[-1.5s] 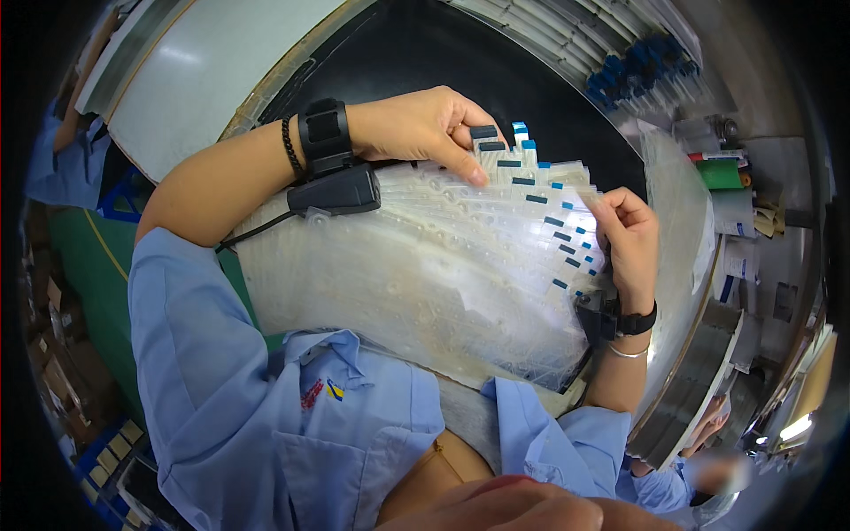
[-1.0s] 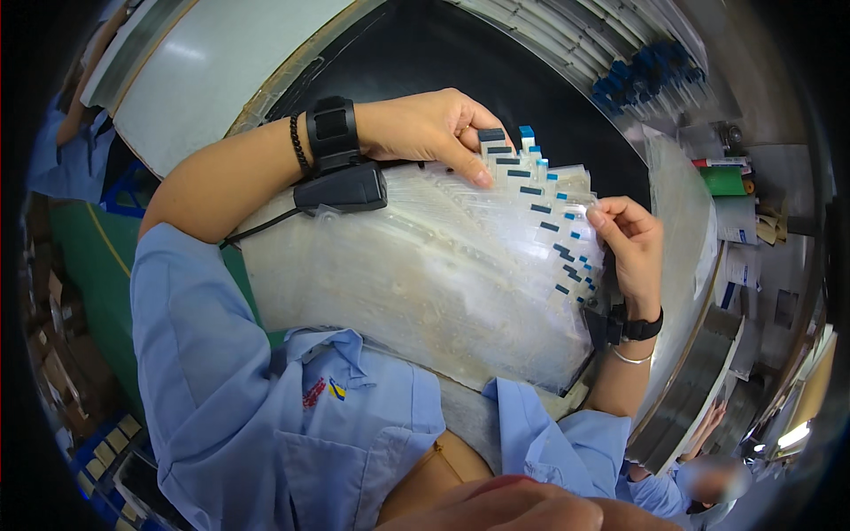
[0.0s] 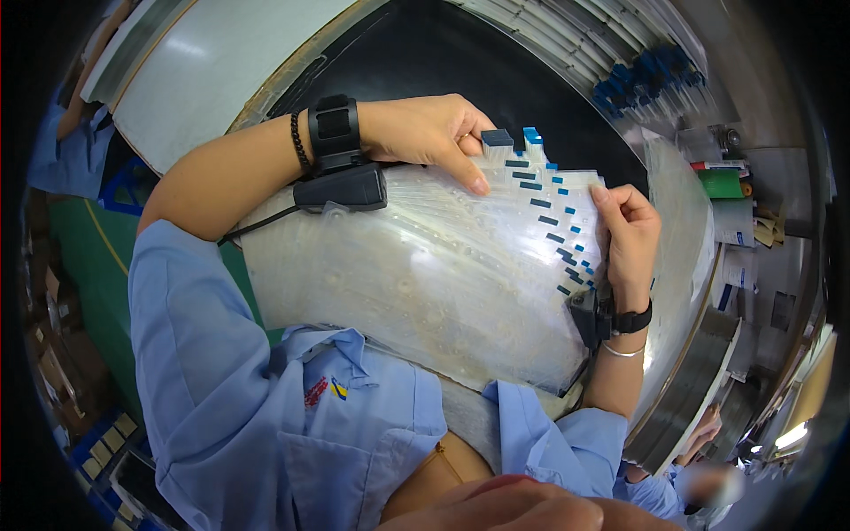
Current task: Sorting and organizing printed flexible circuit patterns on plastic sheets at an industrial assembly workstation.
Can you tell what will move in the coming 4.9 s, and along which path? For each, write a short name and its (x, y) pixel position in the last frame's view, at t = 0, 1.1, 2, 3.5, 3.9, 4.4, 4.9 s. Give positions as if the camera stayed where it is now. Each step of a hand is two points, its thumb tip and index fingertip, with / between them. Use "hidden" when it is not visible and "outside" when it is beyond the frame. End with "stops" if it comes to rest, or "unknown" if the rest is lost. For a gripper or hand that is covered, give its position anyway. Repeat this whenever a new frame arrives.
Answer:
bundle of translucent circuit sheets with blue tabs: (428, 263) (428, 263) (426, 265) (424, 275) (502, 298) (518, 163) (526, 141)
left hand: (483, 193)/(497, 178) (481, 192)/(499, 179) (485, 188)/(489, 182) (464, 237)/(488, 212) (429, 287)/(497, 244) (506, 180)/(519, 121) (512, 105)/(523, 87)
right hand: (598, 200)/(596, 197) (593, 194)/(592, 194) (590, 198)/(589, 199) (593, 198)/(584, 195) (715, 250)/(660, 205) (616, 223)/(647, 152) (643, 200)/(636, 171)

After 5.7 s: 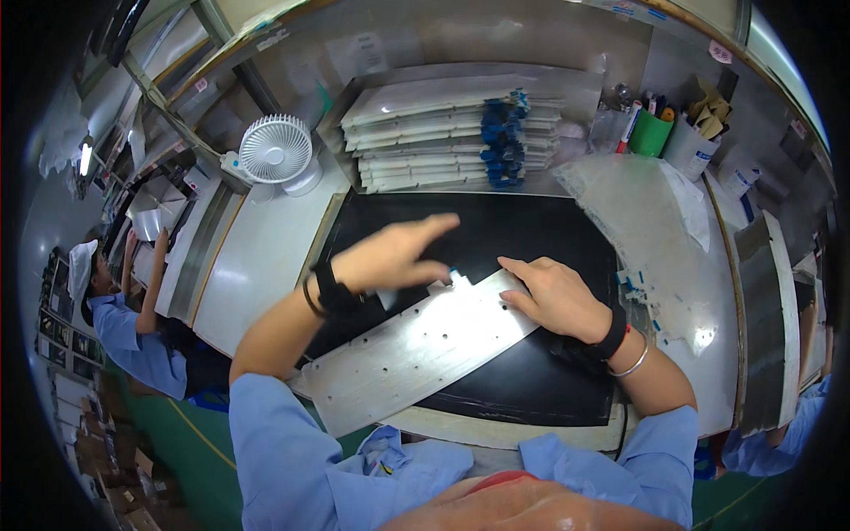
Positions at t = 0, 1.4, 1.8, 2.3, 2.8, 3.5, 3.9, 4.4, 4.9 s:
bundle of translucent circuit sheets with blue tabs: (418, 348) (421, 358) (417, 359) (409, 353) (412, 355) (410, 355) (410, 354) (410, 359) (409, 364)
left hand: (444, 272)/(454, 218) (443, 331)/(457, 254) (443, 338)/(454, 255) (437, 309)/(452, 264) (439, 302)/(453, 285) (438, 299)/(453, 284) (438, 297)/(453, 281) (439, 300)/(452, 283) (429, 306)/(453, 284)
right hand: (510, 296)/(509, 261) (520, 244)/(524, 233) (510, 299)/(516, 277) (506, 281)/(505, 268) (517, 273)/(519, 270) (535, 272)/(537, 274) (532, 271)/(536, 273) (536, 269)/(538, 270) (528, 271)/(532, 274)

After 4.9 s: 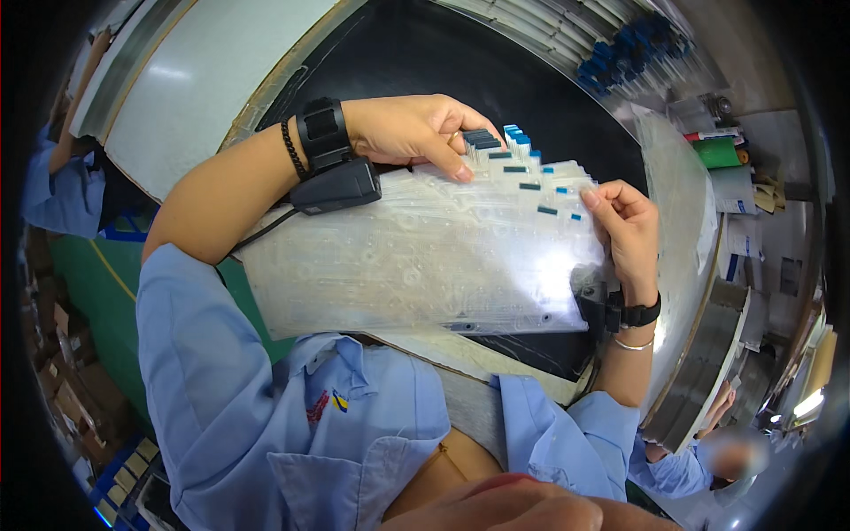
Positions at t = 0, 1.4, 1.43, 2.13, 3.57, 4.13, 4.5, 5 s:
left hand: (478, 180)/(506, 162) (472, 196)/(500, 174) (472, 197)/(500, 175) (474, 196)/(501, 176) (472, 190)/(473, 186) (467, 187)/(475, 182) (474, 188)/(476, 182) (464, 193)/(477, 185)

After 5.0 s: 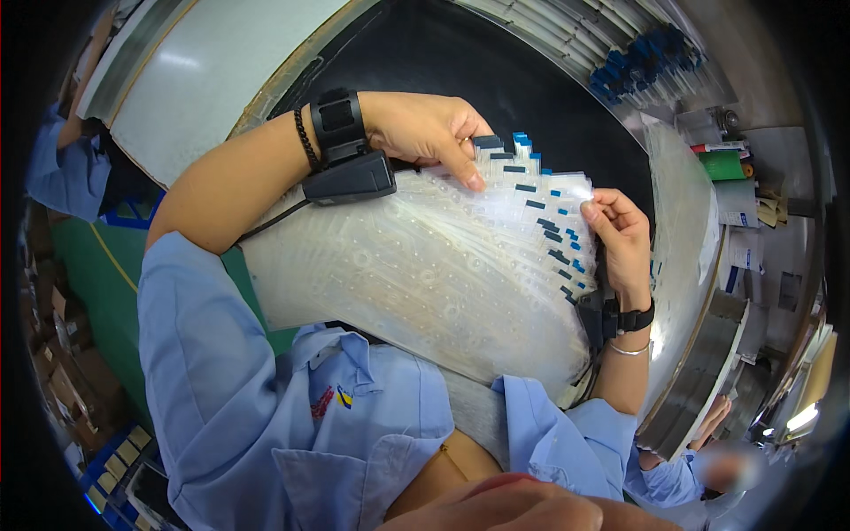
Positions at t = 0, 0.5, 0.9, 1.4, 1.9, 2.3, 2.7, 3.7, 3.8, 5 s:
bundle of translucent circuit sheets with blue tabs: (425, 263) (425, 263) (425, 265) (426, 265) (427, 267) (432, 274) (556, 287) (503, 148) (506, 152) (484, 146)
left hand: (474, 192)/(486, 185) (478, 192)/(491, 184) (479, 188)/(485, 184) (483, 190)/(477, 186) (473, 194)/(480, 188) (455, 225)/(459, 212) (468, 287)/(497, 241) (579, 184)/(592, 124) (586, 170)/(647, 125) (544, 169)/(545, 132)
right hand: (586, 201)/(586, 202) (588, 192)/(590, 199) (587, 192)/(587, 194) (584, 201)/(584, 198) (582, 198)/(582, 200) (611, 193)/(594, 210) (690, 195)/(665, 192) (598, 194)/(610, 178) (598, 194)/(606, 187) (637, 226)/(669, 207)

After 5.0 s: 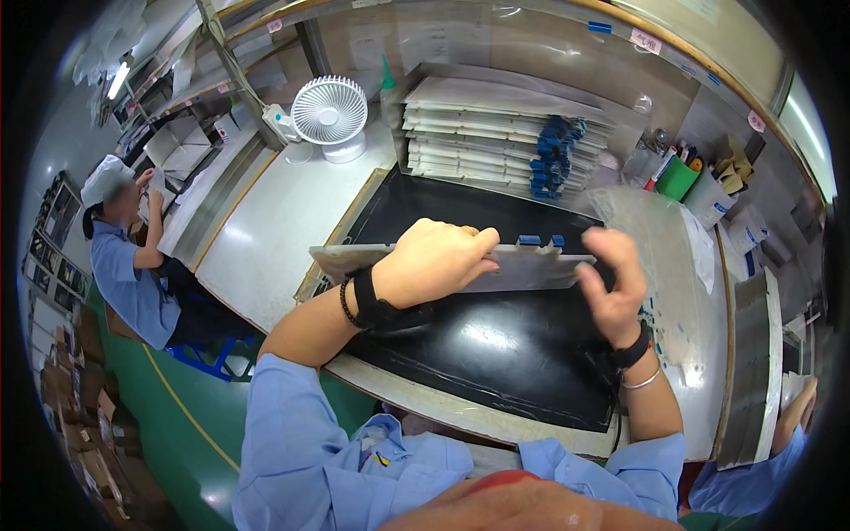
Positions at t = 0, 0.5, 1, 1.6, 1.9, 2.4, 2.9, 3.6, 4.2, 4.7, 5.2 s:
bundle of translucent circuit sheets with blue tabs: (452, 268) (435, 270) (434, 266) (508, 83) (509, 102) stops
loose pile of translucent circuit sheets: (657, 265) (657, 265) (657, 265) (657, 265) (657, 265) (657, 265) (648, 264) (657, 290) (629, 153) (595, 176) (537, 241)
white wiping cloth: (700, 252) (700, 252) (700, 252) (700, 252) (700, 252) (700, 252) (700, 252) (654, 251) (564, 249) (534, 273) (635, 269)
left hand: (494, 269)/(486, 245) (510, 278)/(498, 248) (482, 278)/(488, 249) (473, 78)/(506, 63) (533, 124)/(527, 96) (502, 278)/(515, 241) (502, 278)/(516, 262) (615, 271)/(659, 252) (539, 132)/(542, 117) (519, 157)/(512, 132) (491, 236)/(500, 195)
right hand: (575, 275)/(589, 247) (542, 299)/(547, 260) (547, 291)/(547, 282) (571, 245)/(554, 253) (560, 251)/(546, 263) (658, 242)/(672, 240) (671, 266)/(683, 279) (683, 256)/(680, 246) (643, 291)/(648, 270) (619, 254)/(623, 235) (643, 271)/(655, 244)

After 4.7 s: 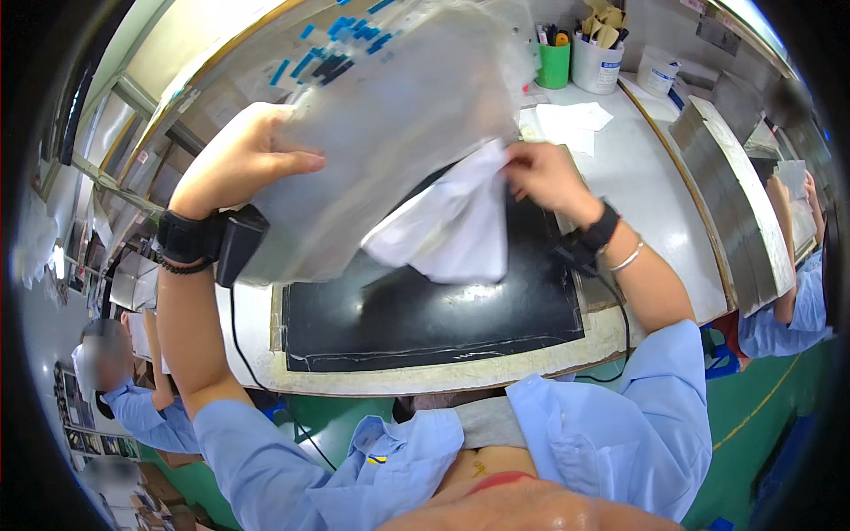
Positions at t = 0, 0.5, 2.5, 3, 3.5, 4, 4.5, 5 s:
loose pile of translucent circuit sheets: (385, 133) (402, 208) hidden hidden hidden hidden hidden hidden
white wiping cloth: (452, 223) (548, 167) (538, 167) (538, 167) (538, 167) (540, 162) (571, 111) (571, 111)
left hand: (317, 164)/(312, 143) (374, 221)/(368, 181) outside (273, 512)/(258, 527) (355, 528)/(356, 512) (432, 400)/(484, 391) (408, 308)/(424, 285) (414, 300)/(429, 285)
right hand: (508, 166)/(505, 147) (546, 168)/(549, 135) unknown

